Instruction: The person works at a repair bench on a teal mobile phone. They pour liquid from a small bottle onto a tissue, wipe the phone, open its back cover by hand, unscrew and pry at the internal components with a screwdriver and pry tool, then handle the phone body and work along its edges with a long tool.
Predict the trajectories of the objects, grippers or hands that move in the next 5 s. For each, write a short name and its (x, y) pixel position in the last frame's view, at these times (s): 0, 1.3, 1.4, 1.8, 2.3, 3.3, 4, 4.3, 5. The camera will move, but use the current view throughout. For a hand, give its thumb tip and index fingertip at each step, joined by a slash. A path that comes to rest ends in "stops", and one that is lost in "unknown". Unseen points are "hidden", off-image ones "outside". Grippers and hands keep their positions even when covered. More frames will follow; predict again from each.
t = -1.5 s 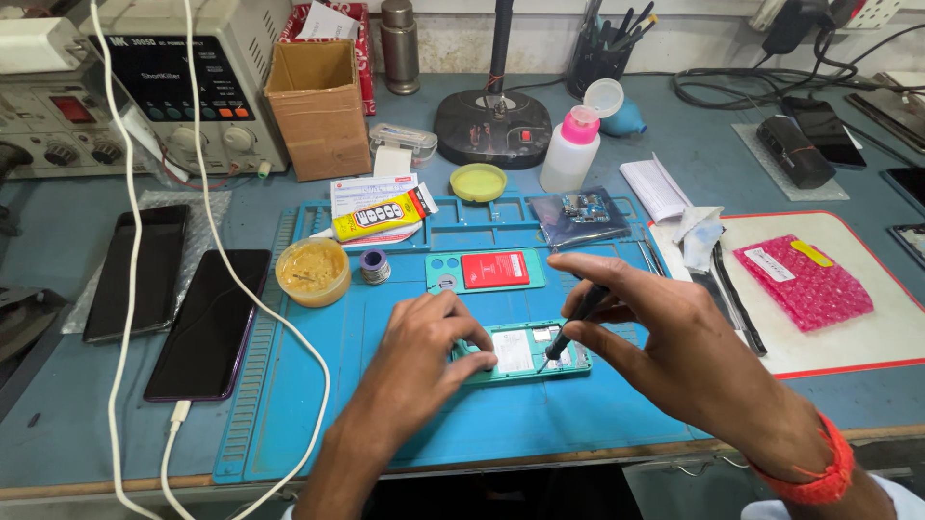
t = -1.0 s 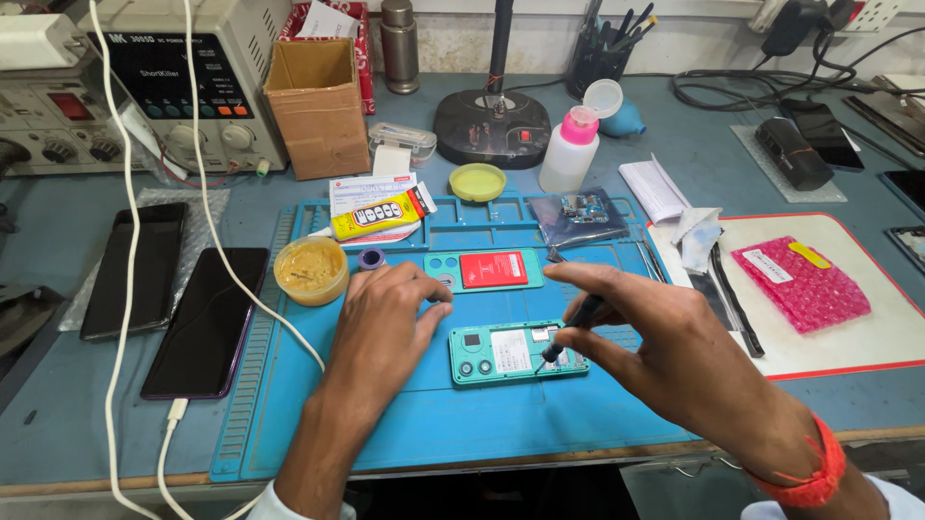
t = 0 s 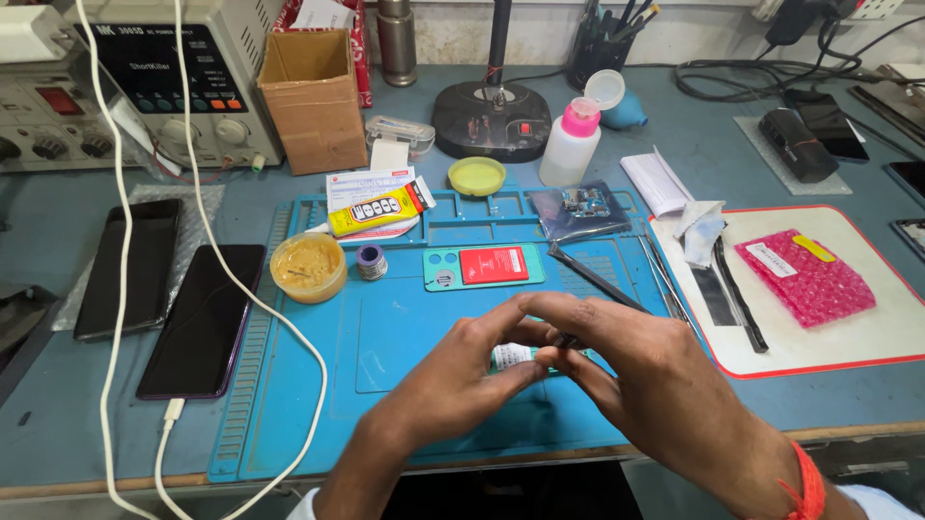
black precision screwdriver: (565, 342) (562, 337) (573, 325) (571, 318) (574, 312) (568, 324) (577, 334) (579, 331) (588, 329)
left hand: (547, 368)/(563, 312) (568, 368)/(559, 284) (557, 363)/(557, 281) (558, 357)/(547, 281) (556, 351)/(554, 282) (562, 367)/(559, 285) (537, 381)/(532, 364) (535, 380)/(528, 367) (531, 384)/(528, 363)
right hand: (553, 362)/(532, 296) (561, 340)/(538, 275) (564, 335)/(545, 267) (554, 341)/(532, 263) (566, 328)/(550, 253) (564, 352)/(528, 285) (581, 359)/(546, 289) (581, 345)/(558, 291) (595, 343)/(572, 286)

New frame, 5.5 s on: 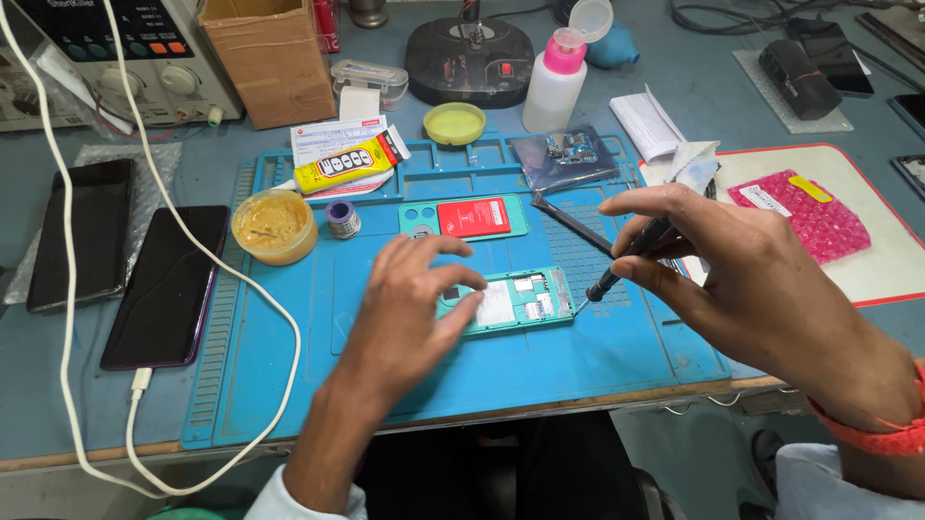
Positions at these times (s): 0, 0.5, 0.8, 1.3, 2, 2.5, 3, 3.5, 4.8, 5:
black precision screwdriver: (624, 260) (621, 260) (613, 264) (611, 261) (602, 272) (604, 274) (601, 263) (599, 266) (607, 266) (618, 270)
left hand: (475, 302)/(475, 291) (411, 260)/(411, 248) (423, 271)/(424, 238) (448, 352)/(437, 267) (450, 358)/(444, 272) stops
right hand: (625, 268)/(613, 203) (612, 273)/(605, 206) (603, 278)/(588, 202) (602, 279)/(597, 198) (603, 290)/(573, 219) (593, 293)/(586, 223) (594, 285)/(585, 209) (605, 293)/(576, 220) (606, 277)/(598, 206) (622, 283)/(602, 217)

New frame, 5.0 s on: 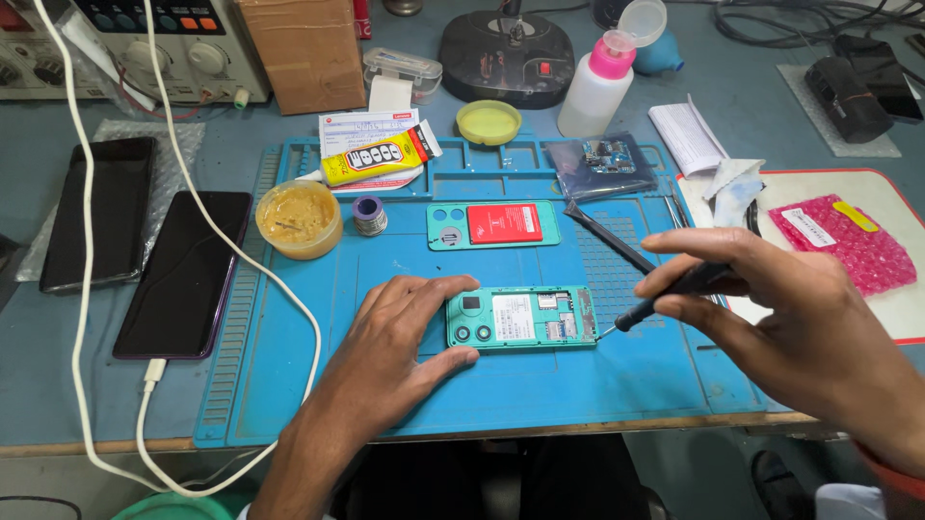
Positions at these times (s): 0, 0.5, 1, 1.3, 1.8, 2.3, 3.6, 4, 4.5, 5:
black precision screwdriver: (665, 298) (666, 306) (662, 298) (666, 305) (670, 296) (670, 298) (569, 249) (570, 244) (564, 244) (523, 244)
left hand: (473, 366)/(472, 283) (473, 365)/(470, 285) (473, 365)/(471, 282) (471, 365)/(469, 286) (473, 363)/(470, 285) (472, 361)/(470, 287) (464, 257)/(458, 249) (453, 235)/(457, 224) (485, 286)/(491, 274) (491, 294)/(498, 283)
right hand: (668, 310)/(652, 240) (669, 319)/(640, 268) (661, 322)/(644, 272) (668, 322)/(651, 280) (678, 313)/(673, 272) (682, 318)/(674, 283) (572, 255)/(584, 219) (571, 249)/(584, 214) (565, 248)/(572, 219) (516, 253)/(506, 219)

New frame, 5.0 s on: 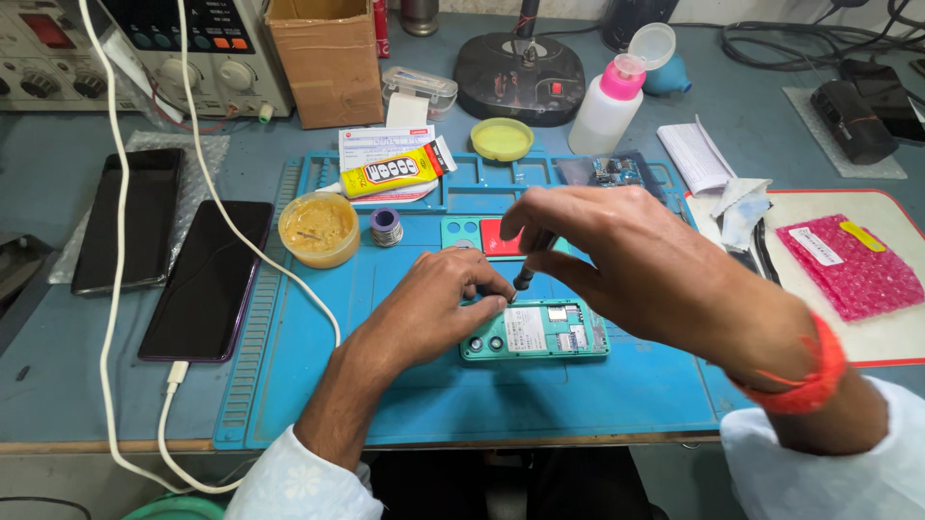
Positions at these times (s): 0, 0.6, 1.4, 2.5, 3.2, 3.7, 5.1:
black precision screwdriver: (536, 260) (538, 258) (551, 234) (653, 282) (639, 307) (646, 275) (640, 261)
left hand: (502, 307)/(509, 297) (503, 307)/(511, 295) (503, 297)/(500, 285) (451, 283)/(445, 275) (461, 250)/(450, 244) (535, 347)/(542, 285) (572, 399)/(552, 264)
right hand: (530, 268)/(521, 235) (538, 263)/(536, 228) (564, 245)/(558, 206) (665, 289)/(687, 263) (643, 321)/(658, 313) (655, 302)/(673, 295) (582, 371)/(565, 271)

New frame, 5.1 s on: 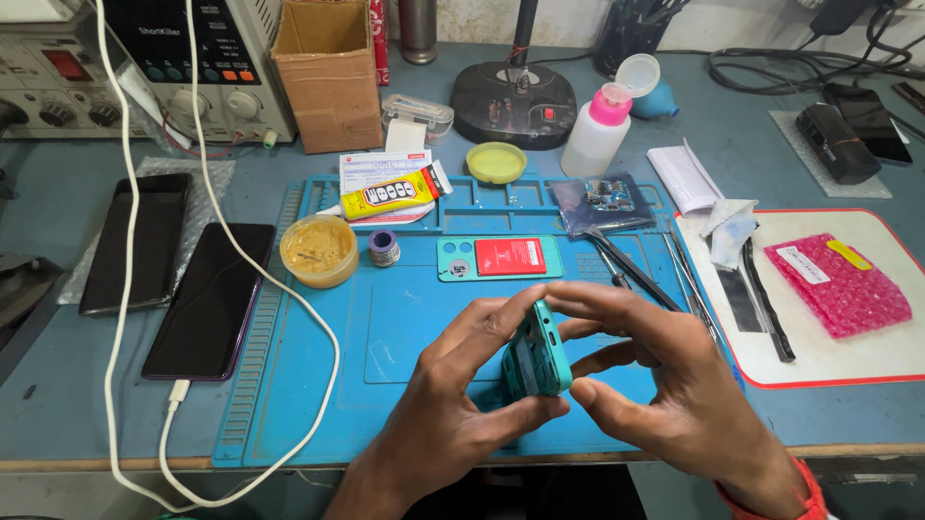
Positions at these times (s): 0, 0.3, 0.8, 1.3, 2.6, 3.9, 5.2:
teal phone body: (536, 351) (539, 355) (543, 356) (542, 358) (520, 319) (499, 313) (510, 322)
long black pry tool: (762, 298) (762, 298) (762, 298) (762, 298) (762, 298) (762, 298) (720, 259)
left hand: (562, 416)/(542, 285) (560, 413)/(547, 282) (565, 408)/(550, 288) (567, 408)/(549, 286) (548, 371)/(504, 255) (521, 351)/(480, 238) (520, 336)/(517, 295)
right hand: (572, 388)/(555, 291) (576, 385)/(553, 299) (601, 389)/(547, 302) (594, 385)/(545, 312) (532, 393)/(544, 288) (551, 378)/(546, 318) (718, 186)/(724, 192)

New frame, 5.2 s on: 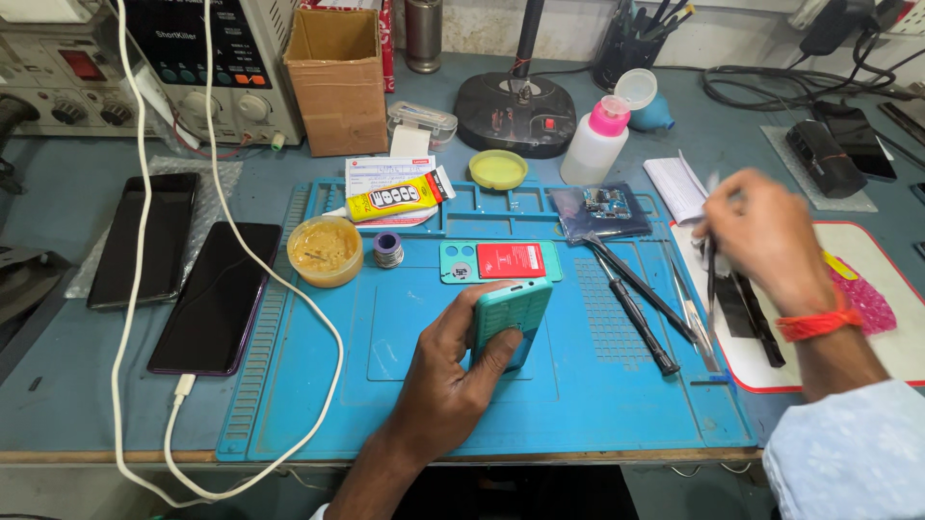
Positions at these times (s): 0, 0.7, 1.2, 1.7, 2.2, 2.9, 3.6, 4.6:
teal phone body: (510, 324) (483, 317) (473, 330) (468, 334) (469, 333) (468, 335) (465, 335) (441, 320)
long black pry tool: (713, 267) (633, 282) (700, 362) (696, 357) (700, 354) (648, 335) (635, 378) (550, 316)
left hand: (520, 337)/(517, 298) (468, 309)/(445, 247) (455, 290)/(426, 280) (449, 302)/(419, 298) (452, 297)/(423, 297) (448, 298)/(424, 301) (448, 301)/(430, 306) (415, 312)/(435, 301)
right hand: (710, 198)/(716, 203) (605, 325)/(601, 322) (595, 369)/(592, 361) (592, 363)/(596, 358) (583, 363)/(591, 355) (532, 349)/(542, 337) (511, 352)/(524, 340) (456, 317)/(461, 309)

